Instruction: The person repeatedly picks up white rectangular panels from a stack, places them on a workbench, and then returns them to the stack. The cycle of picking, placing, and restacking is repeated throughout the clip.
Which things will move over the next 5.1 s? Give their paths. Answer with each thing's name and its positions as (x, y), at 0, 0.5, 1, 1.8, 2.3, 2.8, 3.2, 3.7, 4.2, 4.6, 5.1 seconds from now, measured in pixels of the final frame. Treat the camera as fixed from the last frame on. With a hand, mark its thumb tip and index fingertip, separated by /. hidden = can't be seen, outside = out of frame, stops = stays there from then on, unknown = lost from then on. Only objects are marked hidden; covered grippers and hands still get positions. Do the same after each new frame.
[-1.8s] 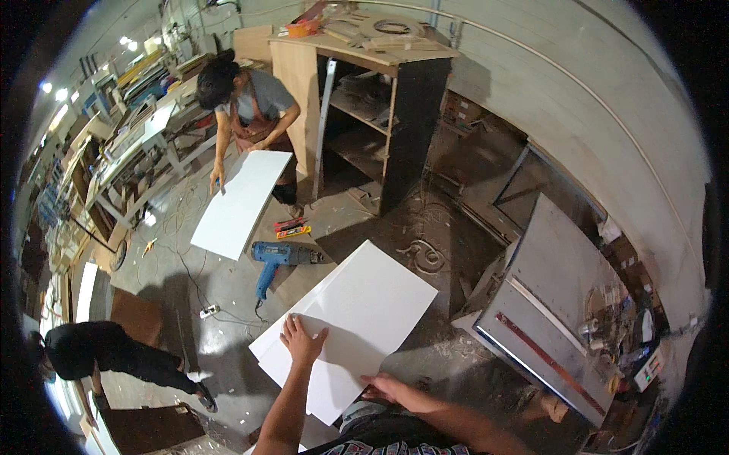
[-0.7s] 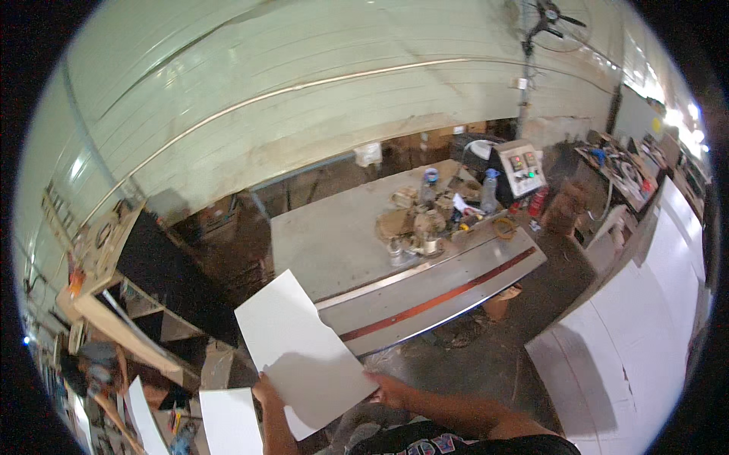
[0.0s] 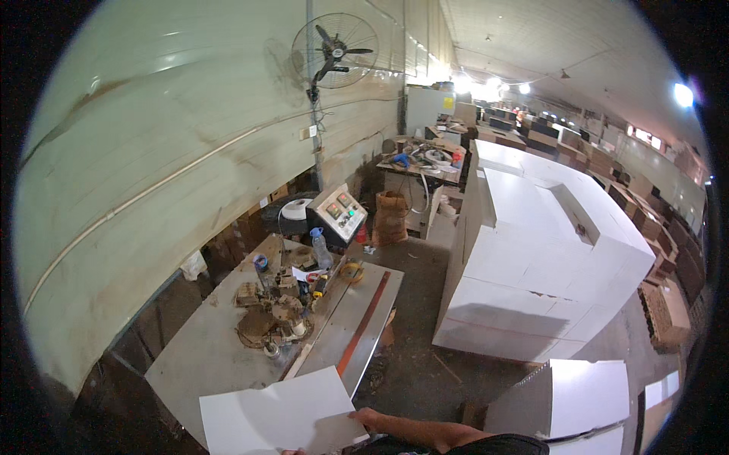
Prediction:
white notched panel: (282, 419) (282, 412) (292, 411) (361, 348) (358, 344) (343, 358) (330, 379) (307, 397) (295, 408) (281, 417) (272, 427)
left hand: (269, 437)/(265, 439) (226, 440)/(206, 450) (233, 449)/outside (342, 393)/(325, 413) (339, 390)/(326, 409) (316, 409)/(306, 424) (291, 424)/(280, 437) (327, 406)/(309, 411) (321, 407)/(310, 413) (305, 418)/(293, 425) outside
right hand: (344, 415)/(345, 419) (340, 409)/(340, 413) (351, 408)/(356, 409) (415, 314)/(409, 298) (412, 310)/(406, 293) (402, 326)/(397, 310) (398, 352)/(396, 332) (380, 372)/(379, 349) (387, 398)/(358, 373) (369, 406)/(339, 383) (351, 416)/(320, 395)

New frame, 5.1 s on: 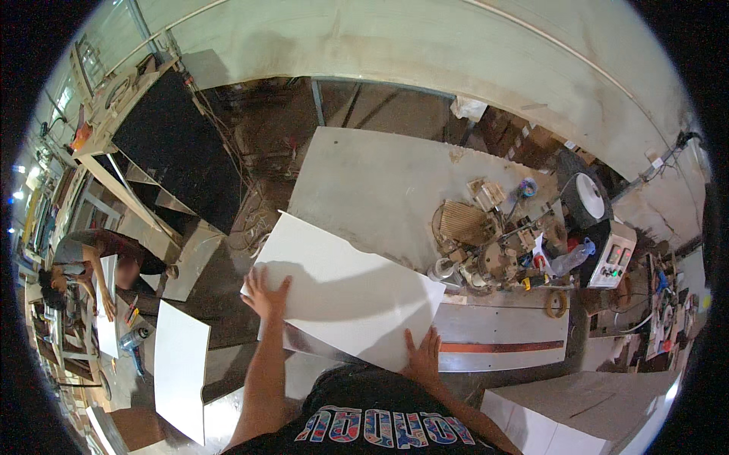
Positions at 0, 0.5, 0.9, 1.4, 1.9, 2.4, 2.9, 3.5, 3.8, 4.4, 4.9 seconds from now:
white notched panel: (347, 291) (332, 283) (332, 264) (319, 324) (300, 400) outside outside outside outside stops
left hand: (291, 281)/(265, 270) (260, 290)/(241, 290) (248, 296)/(239, 302) (268, 405)/(267, 409) outside outside outside outside outside outside (180, 419)/(171, 419)
right hand: (393, 367)/(408, 330) (388, 346)/(404, 322) (408, 303)/(423, 288) (389, 282)/(391, 279) (332, 351)/(329, 341) outside outside outside outside (247, 418)/(242, 413) (228, 403)/(230, 396)

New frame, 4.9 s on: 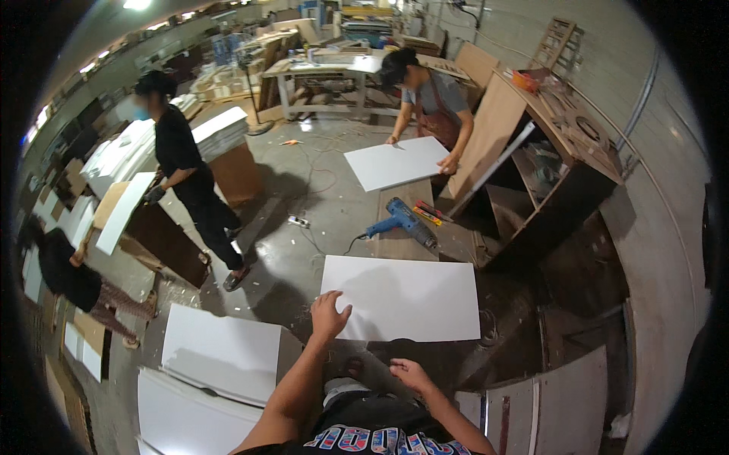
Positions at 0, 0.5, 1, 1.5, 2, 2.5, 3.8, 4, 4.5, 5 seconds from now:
white notched panel: (400, 299) (403, 306) (408, 315) (477, 364) (505, 423) (509, 453) outside outside outside outside
left hand: (349, 309)/(340, 294) (358, 272)/(343, 258) (358, 296)/(339, 294) (427, 353)/(406, 353) (474, 423)/(459, 417) outside/(510, 449) (510, 417)/(520, 404) (497, 450)/(509, 440) outside outside
right hand: (391, 367)/(391, 361) (387, 345)/(385, 348) (390, 362)/(390, 363) (438, 426)/(434, 421) outside outside outside outside outside outside

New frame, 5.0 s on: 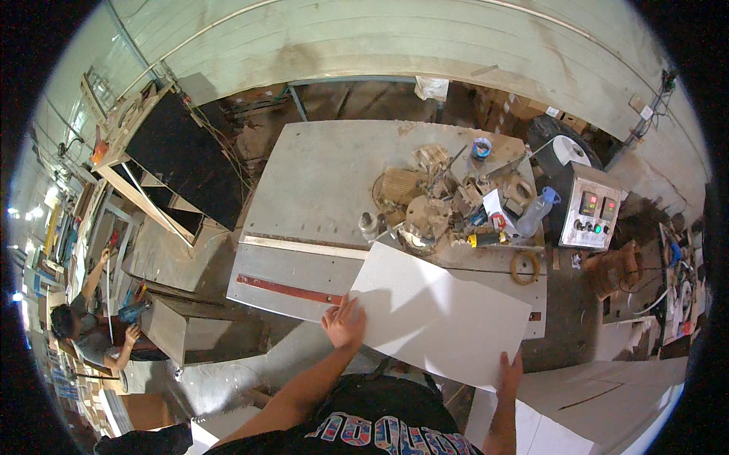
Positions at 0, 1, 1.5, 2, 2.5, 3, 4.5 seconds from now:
white notched panel: (440, 316) (373, 294) (351, 280) (330, 269) (311, 258) (294, 259) (286, 261)
left hand: (362, 312)/(355, 300) (301, 269)/(288, 260) (355, 309)/(345, 297) (331, 288)/(322, 282) (303, 274)/(292, 265) (248, 251)/(226, 244) (233, 274)/(226, 280)
right hand: (503, 354)/(517, 344) (437, 356)/(463, 348) (407, 344)/(437, 332) (366, 356)/(378, 318) (351, 339)/(358, 301) (343, 332)/(339, 293) (343, 274)/(355, 257)

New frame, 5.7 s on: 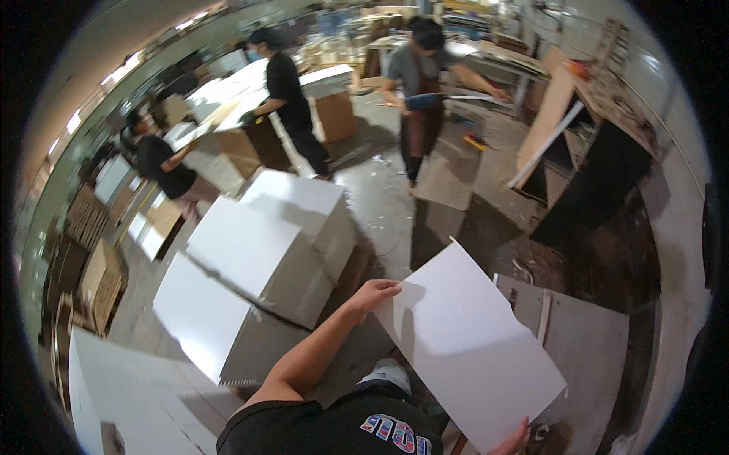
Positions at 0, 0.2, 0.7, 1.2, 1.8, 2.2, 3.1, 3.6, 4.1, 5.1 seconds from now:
white notched panel: (469, 344) (437, 339) (339, 247) (243, 258) (218, 236) (223, 237) (233, 238) stops
left hand: (399, 286)/(400, 286) (352, 286)/(355, 281) (245, 251)/(270, 243) (211, 246)/(232, 231) (194, 279)/(206, 256) (200, 273)/(213, 267) (256, 267)/(265, 264) (305, 255)/(309, 260) (362, 340)/(381, 329) (395, 434)/(398, 427)
right hand: (526, 410)/(524, 413) (509, 397)/(511, 399) (434, 306)/(452, 282) (239, 257)/(239, 253) (235, 231)/(219, 236) (254, 241)/(238, 242) (292, 302)/(291, 299) (302, 295)/(305, 284) (333, 278)/(333, 274) (393, 435)/(393, 429)

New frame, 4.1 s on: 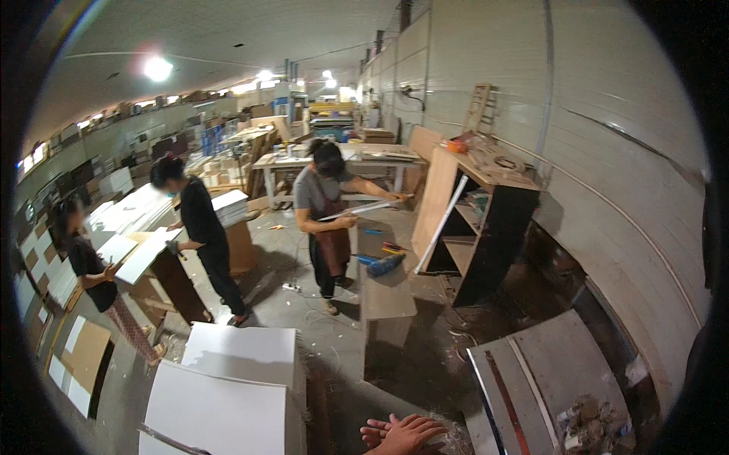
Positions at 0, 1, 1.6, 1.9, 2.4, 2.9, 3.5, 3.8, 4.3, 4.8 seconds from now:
left hand: (438, 444)/(445, 427) outside outside outside outside unknown
right hand: (367, 417)/(356, 415) outside outside outside outside unknown

